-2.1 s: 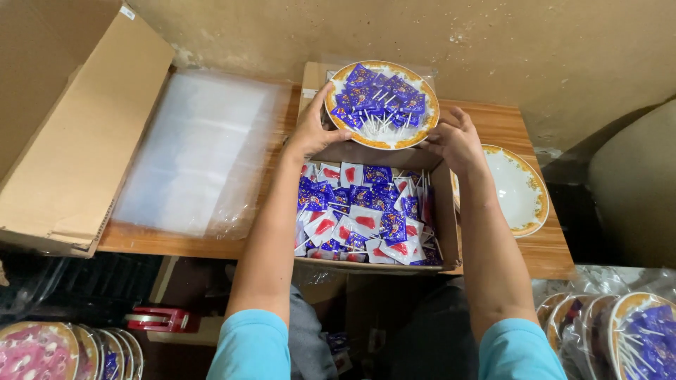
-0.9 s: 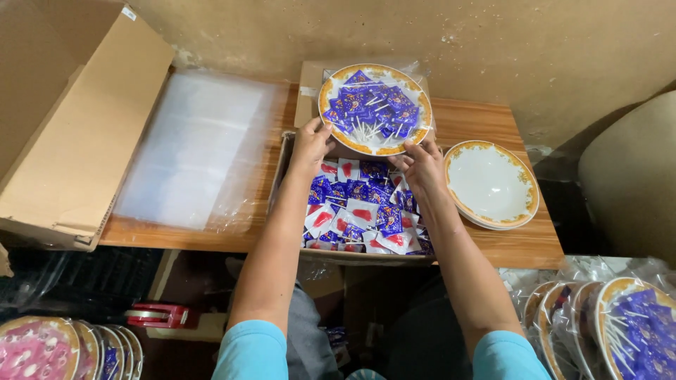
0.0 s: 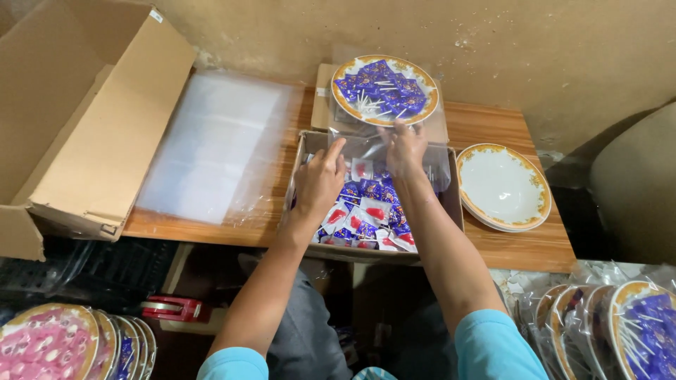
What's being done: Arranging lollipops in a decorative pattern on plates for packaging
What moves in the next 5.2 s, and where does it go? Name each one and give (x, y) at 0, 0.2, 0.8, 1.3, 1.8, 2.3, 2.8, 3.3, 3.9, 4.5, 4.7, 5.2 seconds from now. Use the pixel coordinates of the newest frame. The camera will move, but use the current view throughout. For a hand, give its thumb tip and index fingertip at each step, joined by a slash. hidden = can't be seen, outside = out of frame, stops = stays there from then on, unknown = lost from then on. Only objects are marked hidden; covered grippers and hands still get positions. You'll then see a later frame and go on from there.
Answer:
gold-rimmed plate of purple lollipops: (384, 91) (387, 87) (386, 90) (386, 90) (385, 99) (386, 99) (406, 84) (401, 113) (396, 116) (476, 141) (531, 158) outside
clear plastic bag: (384, 122) (385, 119) (384, 126) (385, 129) (381, 142) (386, 140) (404, 100) (397, 111) (395, 111) (472, 136) (524, 151) outside
left hand: (341, 160)/(345, 142) (335, 168)/(344, 152) (325, 166)/(333, 151) (319, 178)/(325, 179) (339, 92)/(337, 95) (346, 92)/(339, 91) (353, 77)/(349, 76) (349, 104)/(347, 100) (333, 98)/(364, 102) (415, 114)/(436, 115) (465, 125)/(479, 121) (649, 248)/(663, 252)
right hand: (395, 119)/(416, 117) (397, 116)/(418, 120) (450, 170)/(448, 178) (433, 165)/(451, 149) (434, 110)/(450, 103) (449, 100)/(466, 87) (419, 138)/(401, 133) (494, 110)/(435, 93) (453, 132)/(430, 107) (538, 137)/(532, 129) (599, 165)/(592, 151) outside

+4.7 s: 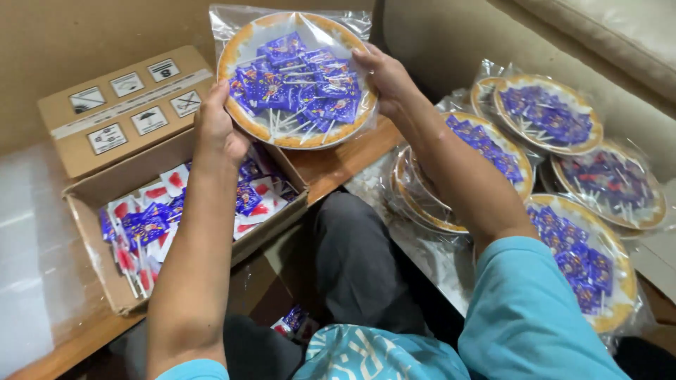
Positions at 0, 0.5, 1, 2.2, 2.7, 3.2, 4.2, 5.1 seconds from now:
gold-rimmed plate of purple lollipops: (298, 79) (485, 117) (495, 158) (483, 156) stops
clear plastic bag: (296, 75) (485, 112) (495, 153) (481, 152) stops
white gold-rimmed plate: (322, 110) (322, 110) (322, 110) (327, 105) (322, 105) (326, 92) (176, 94) (175, 94)
left hand: (225, 82)/(238, 70) (423, 99)/(435, 96) (451, 144)/(447, 130) (304, 96)/(288, 77) (292, 103)/(283, 96) (290, 98)/(284, 85) (129, 133)/(115, 103) (4, 296)/outside
right hand: (354, 54)/(347, 44) (551, 100)/(540, 107) (537, 150)/(536, 150) (352, 83)/(365, 73) (352, 110)/(371, 102) (364, 94)/(372, 84) (221, 89)/(230, 76) (45, 216)/(14, 200)

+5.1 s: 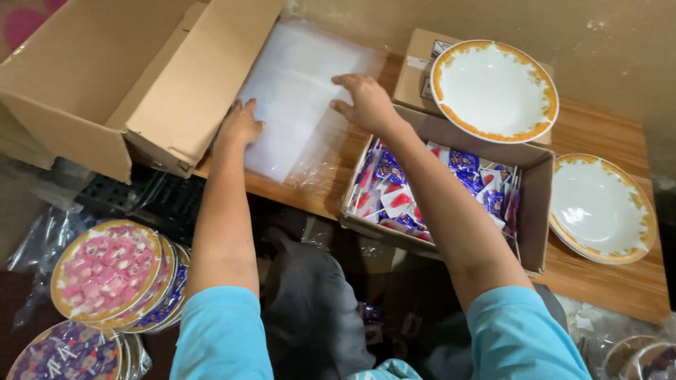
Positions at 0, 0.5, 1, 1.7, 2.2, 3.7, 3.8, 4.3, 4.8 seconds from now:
clear plastic bag: (301, 103) (302, 92) (302, 91) (382, 54) (519, 66) (483, 107) (485, 106) stops
left hand: (261, 124)/(252, 102) (286, 126)/(282, 117) (271, 81)/(260, 70) (305, 50)/outside (411, 53)/(409, 56) (441, 133)/(442, 114) (441, 129)/(439, 111) (438, 137)/(435, 104) (433, 106)/(430, 104)
right hand: (336, 104)/(333, 80) (327, 145)/(323, 117) (292, 142)/(303, 84) outside unknown

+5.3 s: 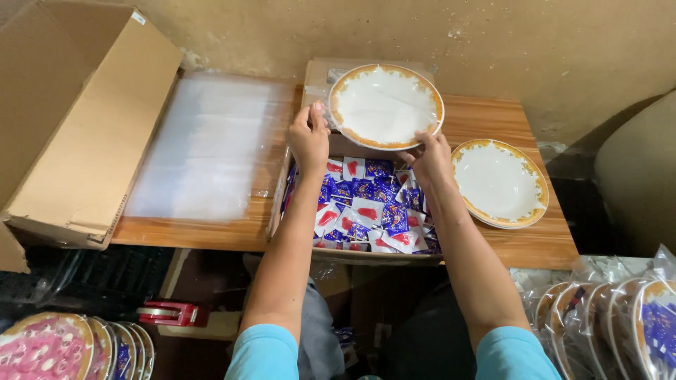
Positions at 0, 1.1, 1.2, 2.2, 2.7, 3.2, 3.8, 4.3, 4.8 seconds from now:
white gold-rimmed plate: (386, 107) (397, 175) (395, 171) (384, 110) (383, 102) stops
clear plastic bag: (378, 108) (379, 152) (378, 149) (383, 82) (382, 75) stops
left hand: (317, 104)/(325, 111) (336, 121)/(336, 118) (334, 126)/(337, 120) (338, 114)/(331, 90) (332, 123)/(319, 105) (334, 231)/(330, 186) (322, 170)/(325, 165) (327, 192)/(318, 194) (299, 201)/(303, 198)
right hand: (418, 128)/(426, 131) (448, 157)/(450, 129) (445, 154)/(442, 130) (428, 113)/(438, 103) (439, 118)/(444, 118) (391, 237)/(401, 183) (394, 185)/(398, 173) (399, 174)/(404, 159) (412, 191)/(413, 192)

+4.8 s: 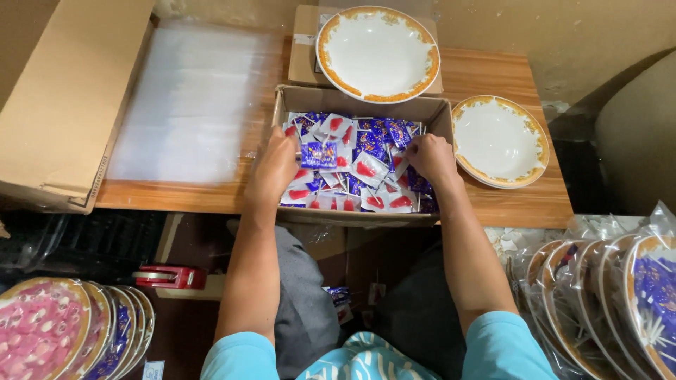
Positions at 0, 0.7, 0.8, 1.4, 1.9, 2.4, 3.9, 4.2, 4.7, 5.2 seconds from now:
purple-wrapped lollipop: (318, 155) (369, 82) (368, 77) (361, 46) stops
purple-wrapped lollipop: (402, 164) (397, 68) (400, 58) (394, 47) stops
purple-wrapped lollipop: hidden hidden hidden hidden hidden hidden (403, 48) (385, 38) stops
left hand: (289, 163)/(294, 160) (346, 94)/(347, 90) (348, 85)/(350, 82) (355, 58)/(350, 55) (332, 111)/(322, 116) (310, 134)/(308, 128) (360, 61)/(362, 54) (360, 56)/(362, 51) (314, 113)/(314, 109) (327, 126)/(329, 113)
right hand: (408, 152)/(409, 153) (414, 80)/(411, 80) (413, 72)/(412, 73) (401, 62)/(405, 69) (400, 138)/(403, 136) (388, 152)/(396, 150) (408, 57)/(412, 59) (395, 64)/(398, 64) (388, 137)/(397, 127) (386, 141)/(388, 130)

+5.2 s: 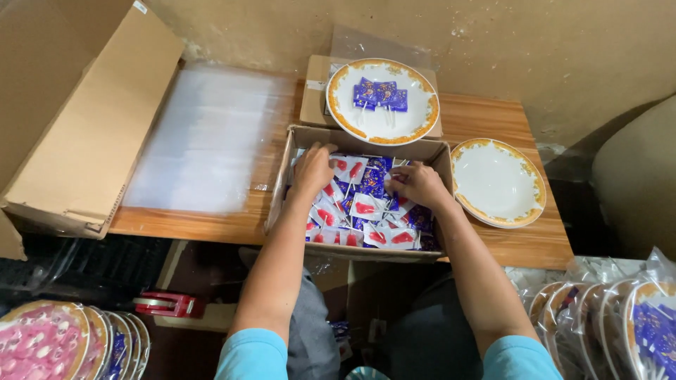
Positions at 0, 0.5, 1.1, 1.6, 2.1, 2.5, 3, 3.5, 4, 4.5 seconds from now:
purple-wrapped lollipop: hidden hidden (401, 179) (410, 125) (414, 95) (413, 85) (402, 96) stops
purple-wrapped lollipop: hidden hidden hidden hidden (366, 116) (380, 103) (365, 91) stops
left hand: (333, 166)/(335, 154) (342, 182)/(333, 167) (310, 162)/(313, 162) (316, 161)/(319, 158) (354, 130)/(352, 129) (372, 119)/(372, 116) (358, 106)/(362, 104) (317, 139)/(316, 141) (334, 165)/(344, 158) (321, 159)/(328, 156)
right hand: (388, 182)/(390, 171) (377, 169)/(373, 162) (406, 184)/(405, 179) (433, 149)/(436, 145) (431, 116)/(434, 117) (427, 110)/(431, 108) (412, 116)/(416, 113) (417, 153)/(419, 157) (397, 178)/(396, 175) (402, 180)/(404, 176)

